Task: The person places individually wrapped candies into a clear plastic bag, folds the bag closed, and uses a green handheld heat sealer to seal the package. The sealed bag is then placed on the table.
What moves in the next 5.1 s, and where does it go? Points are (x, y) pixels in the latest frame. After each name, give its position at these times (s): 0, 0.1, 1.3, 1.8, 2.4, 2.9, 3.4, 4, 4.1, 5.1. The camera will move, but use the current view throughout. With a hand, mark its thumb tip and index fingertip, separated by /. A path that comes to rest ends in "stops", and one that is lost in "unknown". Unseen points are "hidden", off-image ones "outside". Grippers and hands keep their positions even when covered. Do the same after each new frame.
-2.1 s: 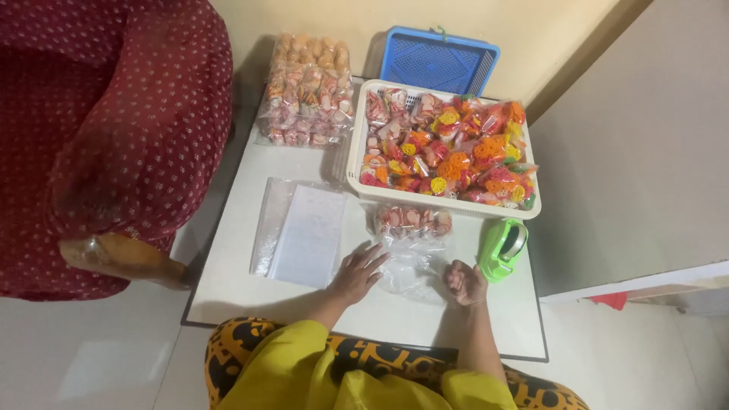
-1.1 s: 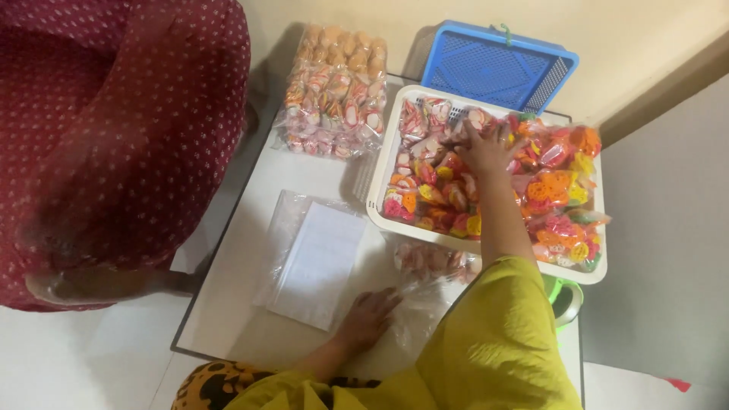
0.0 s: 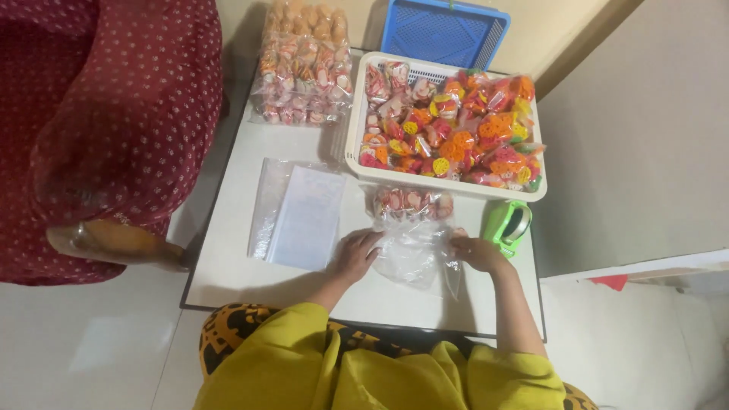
red-and-white wrapped candy packet: (377, 84) (377, 84) (373, 84) (371, 92) (375, 141) (462, 232) (460, 265) (468, 273) stops
left hand: (378, 250)/(383, 233) (379, 245)/(380, 232) (369, 231)/(355, 198) (368, 230)/(356, 197) (369, 231)/(359, 201) (372, 237)/(368, 231) (370, 238)/(368, 236) (370, 234)/(362, 209) (371, 233)/(362, 206) (372, 180)/(359, 144)
right hand: (455, 255)/(452, 245) (452, 260)/(450, 253) (371, 99)/(369, 85) (359, 127)/(370, 80) (382, 159)/(374, 134) (462, 240)/(468, 204) (461, 281)/(464, 249) (441, 174)/(439, 155) (432, 159)/(429, 144) (421, 107)/(421, 103)

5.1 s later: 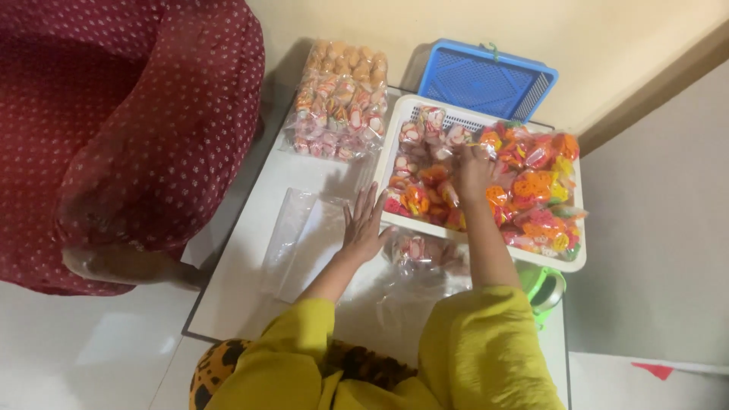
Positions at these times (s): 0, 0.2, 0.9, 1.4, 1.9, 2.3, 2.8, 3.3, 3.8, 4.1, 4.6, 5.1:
red-and-white wrapped candy packet: (469, 155) (497, 232) (497, 297) (503, 293) stops
red-and-white wrapped candy packet: hidden (410, 171) (410, 171) (410, 171) (412, 157) (419, 162) (520, 247) (511, 313) hidden hidden hidden hidden
red-and-white wrapped candy packet: (432, 120) (432, 120) (432, 120) (432, 120) (432, 120) (432, 120) (432, 120) (432, 120) (432, 120) (432, 120) (443, 128) (524, 239)
left hand: (394, 230)/(385, 192) (397, 243)/(392, 207) (384, 260)/(392, 213) (399, 239)/(395, 214) (400, 228)/(399, 212) (400, 226)/(400, 211) (390, 241)/(396, 216) (389, 250)/(396, 215) (391, 240)/(400, 213) (397, 236)/(400, 213) (400, 236)/(402, 215) (391, 257)/(394, 233)
right hand: (454, 157)/(455, 153) (509, 233)/(509, 221) (493, 299)/(501, 301) (472, 202)/(471, 192) (415, 162)/(408, 151) (420, 162)/(422, 151) (528, 257)/(543, 247) (507, 324)/(519, 314) (485, 222)/(490, 216) (464, 165)/(469, 155) (448, 128)/(455, 119) (524, 247)/(536, 237)

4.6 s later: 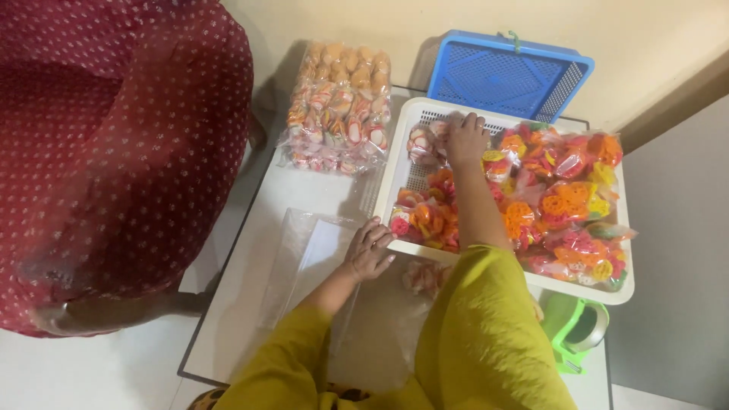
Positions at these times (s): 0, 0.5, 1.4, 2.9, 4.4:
clear plastic bag with candies: (417, 305) (417, 305) (438, 312) (441, 309) (437, 318)
red-and-white wrapped candy packet: (447, 129) (540, 263) (479, 390) (441, 333) (416, 314)
left hand: (396, 257)/(398, 234) (386, 280)/(388, 256) (417, 373)/(400, 320) (411, 364)/(407, 345) (407, 352)/(404, 331)
right hand: (449, 131)/(457, 120) (537, 271)/(551, 258) outside/(479, 406) (438, 344)/(451, 330) (416, 354)/(421, 319)

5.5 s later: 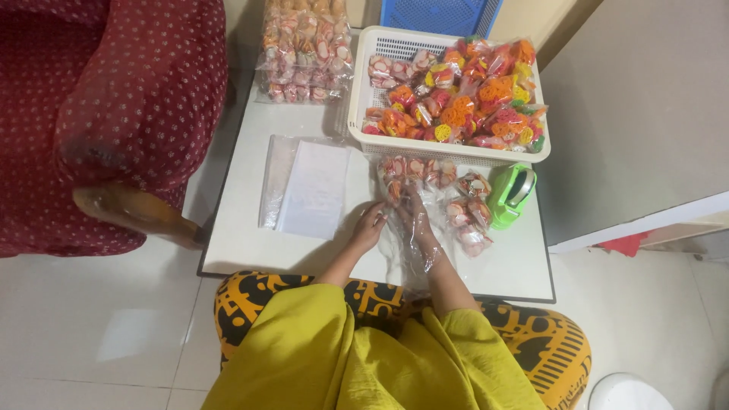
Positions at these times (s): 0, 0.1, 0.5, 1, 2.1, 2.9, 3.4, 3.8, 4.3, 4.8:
red-and-white wrapped candy packet: (480, 212) (480, 212) (480, 212) (480, 212) (480, 212) (485, 210) (485, 282) (433, 263) (416, 205) (406, 188)
right hand: (384, 200)/(396, 178) (387, 204)/(396, 183) (384, 203)/(394, 185) (390, 201)/(395, 185) (496, 249)/(488, 238) (494, 215)/(504, 206) (489, 287)/(489, 272) (441, 267)/(441, 243) (417, 210)/(426, 197) (420, 200)/(414, 188)

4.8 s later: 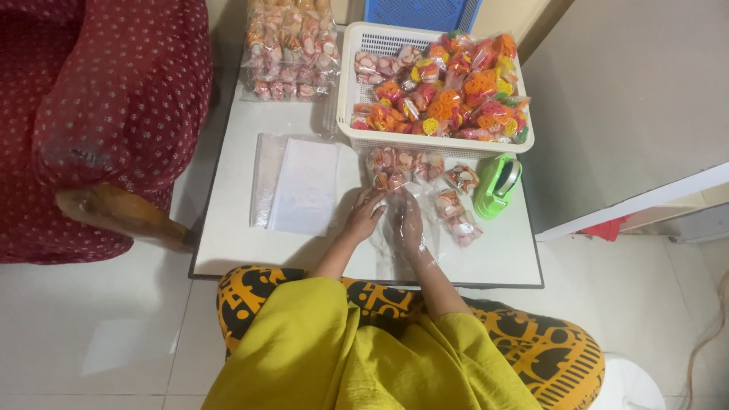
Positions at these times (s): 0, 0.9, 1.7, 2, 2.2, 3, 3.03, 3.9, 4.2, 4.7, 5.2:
red-and-white wrapped candy packet: (462, 229) (462, 229) (462, 229) (462, 229) (470, 234) (522, 247) (518, 251) (421, 231) (419, 204) (412, 190) (411, 187)
right hand: (411, 193)/(404, 182) (401, 218)/(401, 186) (433, 265)/(424, 254) (492, 228)/(494, 220) (465, 236)/(484, 217) (531, 260)/(518, 214) (527, 266)/(511, 219) (428, 220)/(420, 215) (421, 197)/(416, 207) (415, 197)/(423, 203) (409, 205)/(417, 197)

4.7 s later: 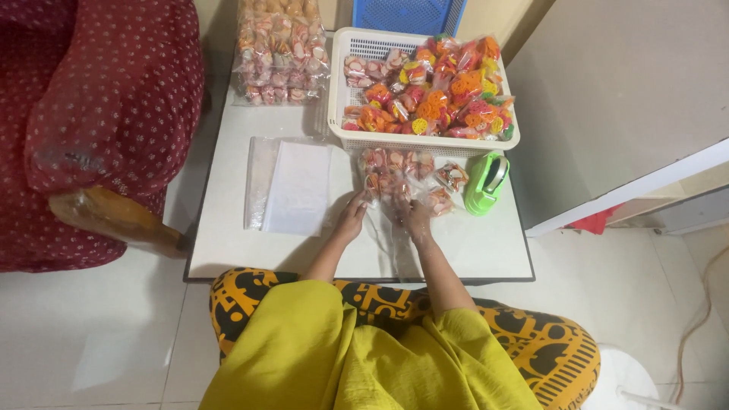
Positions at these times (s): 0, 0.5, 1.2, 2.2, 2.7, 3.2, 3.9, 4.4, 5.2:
red-and-white wrapped candy packet: (440, 202) (440, 202) (440, 202) (440, 202) (440, 202) (440, 202) (460, 229) (491, 221) (445, 274)
right hand: (405, 196)/(412, 202) (399, 205)/(407, 197) (400, 199)/(406, 193) (397, 209)/(416, 186) (433, 261)/(427, 252) (475, 211)/(471, 202) (463, 236)/(457, 227) (501, 231)/(512, 202) (443, 271)/(435, 264)

